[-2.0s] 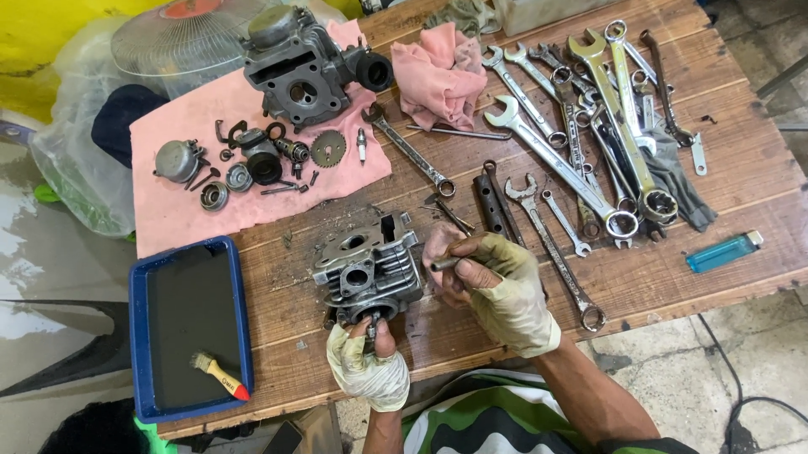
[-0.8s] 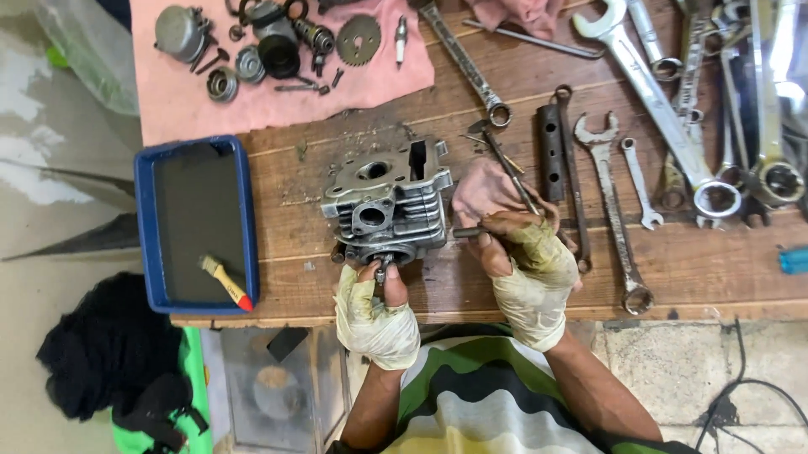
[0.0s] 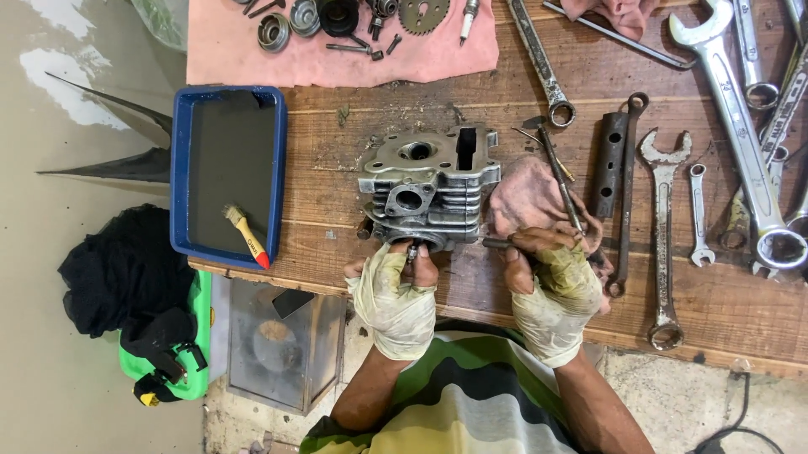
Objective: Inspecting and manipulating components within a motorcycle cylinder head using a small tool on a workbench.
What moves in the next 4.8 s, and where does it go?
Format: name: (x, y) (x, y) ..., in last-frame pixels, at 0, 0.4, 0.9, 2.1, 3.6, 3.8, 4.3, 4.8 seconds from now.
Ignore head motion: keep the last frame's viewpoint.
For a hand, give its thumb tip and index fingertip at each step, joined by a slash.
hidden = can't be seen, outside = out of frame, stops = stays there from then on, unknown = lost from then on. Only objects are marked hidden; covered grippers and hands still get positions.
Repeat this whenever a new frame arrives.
finned metal cylinder head: (424, 189) (426, 188) (427, 190) (427, 190) (418, 189) (413, 189) (398, 196) (404, 194)
short steel pin: (497, 242) (496, 243) (494, 245) (492, 248) (513, 215) (505, 217) (491, 214) (467, 223)
left hand: (419, 245)/(415, 244) (419, 251)/(411, 245) (411, 257)/(403, 251) (425, 242)/(419, 249) (416, 248)/(404, 255) (409, 250)/(409, 255) (408, 257)/(406, 245) (432, 243)/(406, 229)
right hand: (511, 252)/(518, 245) (511, 252)/(522, 242) (508, 253)/(520, 244) (504, 259)/(511, 246) (534, 224)/(536, 219) (520, 229)/(520, 222) (508, 224)/(505, 216) (481, 230)/(479, 223)

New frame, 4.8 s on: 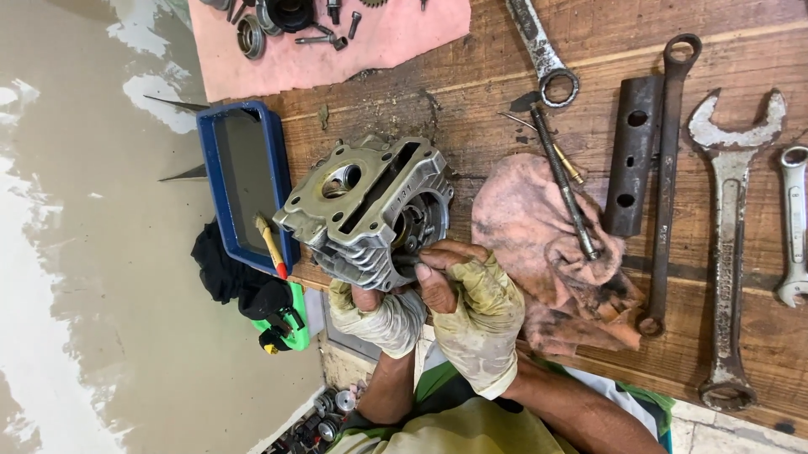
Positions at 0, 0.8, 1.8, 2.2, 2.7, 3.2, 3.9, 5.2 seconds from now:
finned metal cylinder head: (366, 212) (370, 213) (378, 207) (379, 207) (398, 200) (386, 216) (379, 211) (381, 207)
left hand: (407, 262)/(367, 254) (374, 266)/(362, 256) (380, 263)/(367, 256) (389, 259)/(379, 252) (392, 261)/(385, 257) (365, 272)/(364, 272) (373, 271)/(369, 268) (363, 263)/(363, 267)
right hand: (426, 267)/(424, 258) (427, 307)/(413, 270) (424, 248)/(425, 259) (419, 249)/(419, 257) (411, 257)/(409, 251) (462, 252)/(455, 252) (513, 360)/(517, 310) (563, 272)/(582, 269)

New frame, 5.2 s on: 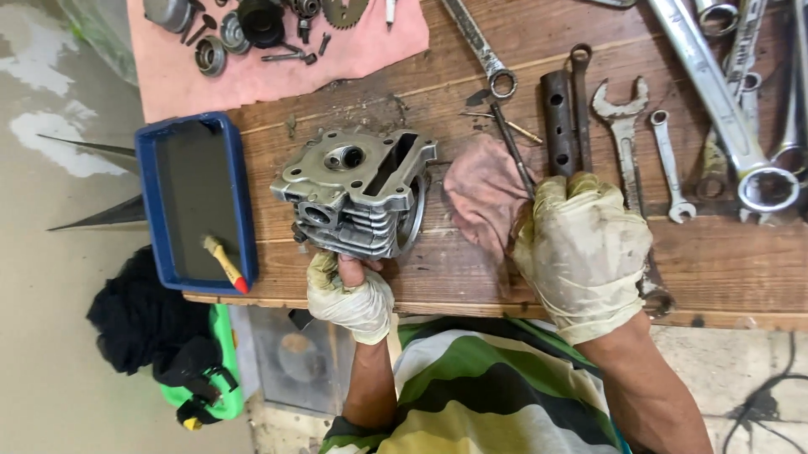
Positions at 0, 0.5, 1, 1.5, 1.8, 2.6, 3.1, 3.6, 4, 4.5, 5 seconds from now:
long thin steel bolt: (513, 149) (509, 170) (549, 198) (440, 266) (434, 261) (438, 265) (434, 262) (439, 267) stops
left hand: (341, 247)/(341, 252) (338, 248)/(341, 252) (338, 250)/(338, 253) (331, 250)/(327, 248) stops
right hand: (527, 210)/(542, 202) (532, 191)/(551, 195) (584, 250)/(578, 255) (506, 288)/(501, 289) (498, 280)/(494, 283) (483, 290)/(498, 269) (507, 293)/(493, 272) (497, 298)/(515, 273) (499, 299)/(507, 279) (497, 286)/(501, 276) (493, 281)/(504, 289)

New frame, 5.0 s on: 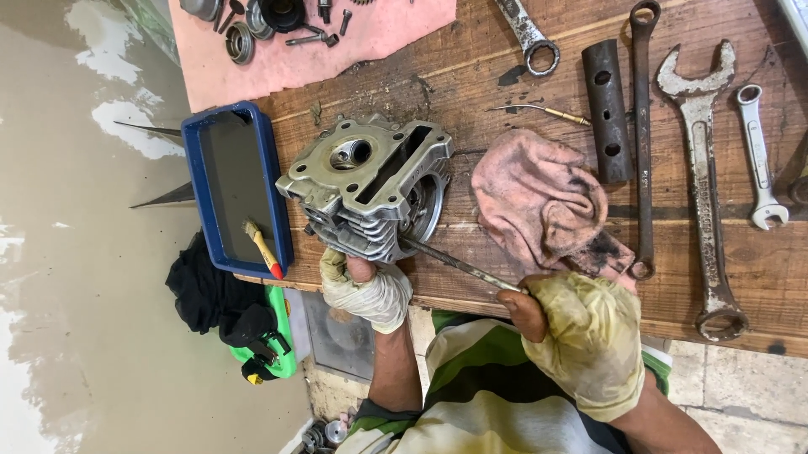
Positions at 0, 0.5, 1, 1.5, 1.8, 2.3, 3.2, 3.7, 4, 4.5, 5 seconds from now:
long thin steel bolt: (463, 266) (469, 265) (474, 263) (469, 264) (465, 266) (462, 267) (463, 268) (479, 263) (484, 252) stops
left hand: (350, 256)/(348, 243) (352, 251)/(346, 241) (354, 244)/(349, 242) (354, 250)/(348, 242) (353, 243)/(346, 245) (354, 240)/(343, 241) (354, 242)/(347, 243) (359, 255)/(353, 245) (361, 250)/(363, 249) (362, 247)/(355, 252) (369, 243)/(362, 244)
right hand: (512, 293)/(527, 301) (527, 294)/(527, 279) (519, 298)/(535, 254) (522, 303)/(529, 280) (518, 295)/(537, 288) (523, 295)/(529, 282) (516, 299)/(528, 275) (529, 287)/(542, 274) (628, 298)/(622, 269) (632, 247)/(672, 230) (412, 314)/(443, 234)

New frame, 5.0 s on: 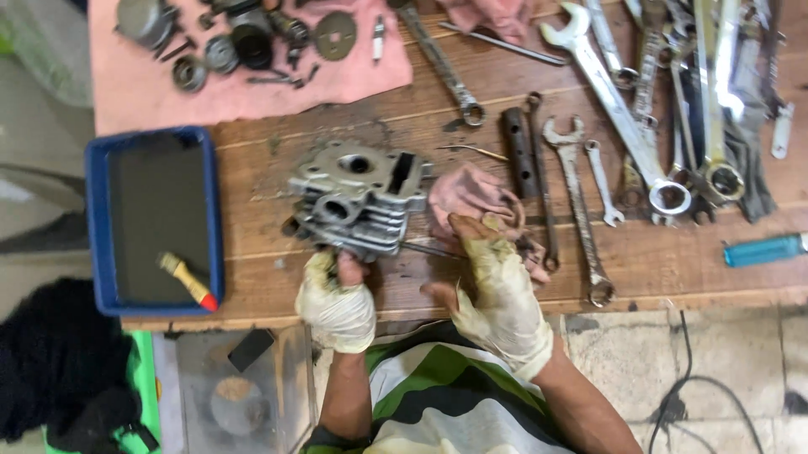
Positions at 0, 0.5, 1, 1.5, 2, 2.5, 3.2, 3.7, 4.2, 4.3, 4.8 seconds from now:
finned metal cylinder head: (356, 199) (346, 199) (335, 196) stops
long thin steel bolt: (432, 251) (415, 231) (434, 218) stops
rusty combination wrench: (579, 212) (579, 212) (579, 212) (583, 213) (529, 241) (517, 246) (500, 249) (524, 253) (510, 252) (501, 255) (499, 252)
right hand: (419, 281)/(449, 208) (414, 237)/(399, 226) (427, 237)/(434, 197) (576, 245)/(590, 216) (518, 277)/(520, 239) (498, 282)/(506, 248) (482, 283)/(490, 254) (486, 288)/(500, 251) (478, 286)/(490, 253) stops

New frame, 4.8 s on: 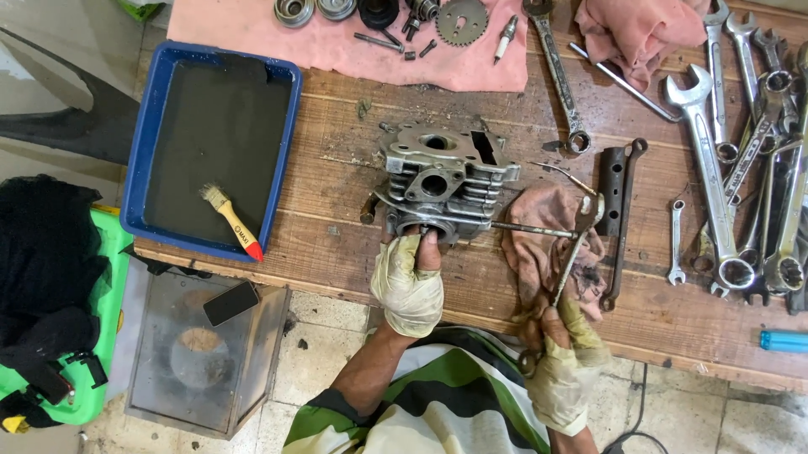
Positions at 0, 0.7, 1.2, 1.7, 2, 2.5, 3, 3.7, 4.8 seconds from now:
finned metal cylinder head: (444, 180) (441, 183) (443, 182) (444, 182) (447, 181) (441, 181) (446, 184) (444, 181) (481, 183)
rusty combination wrench: (562, 281) (572, 286) (571, 286) (586, 291) (588, 292) (565, 287) (572, 288) stops
left hand: (431, 238)/(421, 238) (427, 238)/(417, 235) (428, 240)/(419, 236) (428, 233)/(422, 234) (427, 236)/(420, 232) (425, 239)/(419, 235) (426, 236)/(420, 236) (424, 232)/(418, 231) (516, 214)/(491, 154)
right hand: (549, 312)/(565, 279) (554, 314)/(567, 282) (560, 316)/(573, 283) (566, 316)/(577, 285) (564, 315)/(570, 287) (552, 318)/(561, 291) (560, 319)/(571, 289) stops

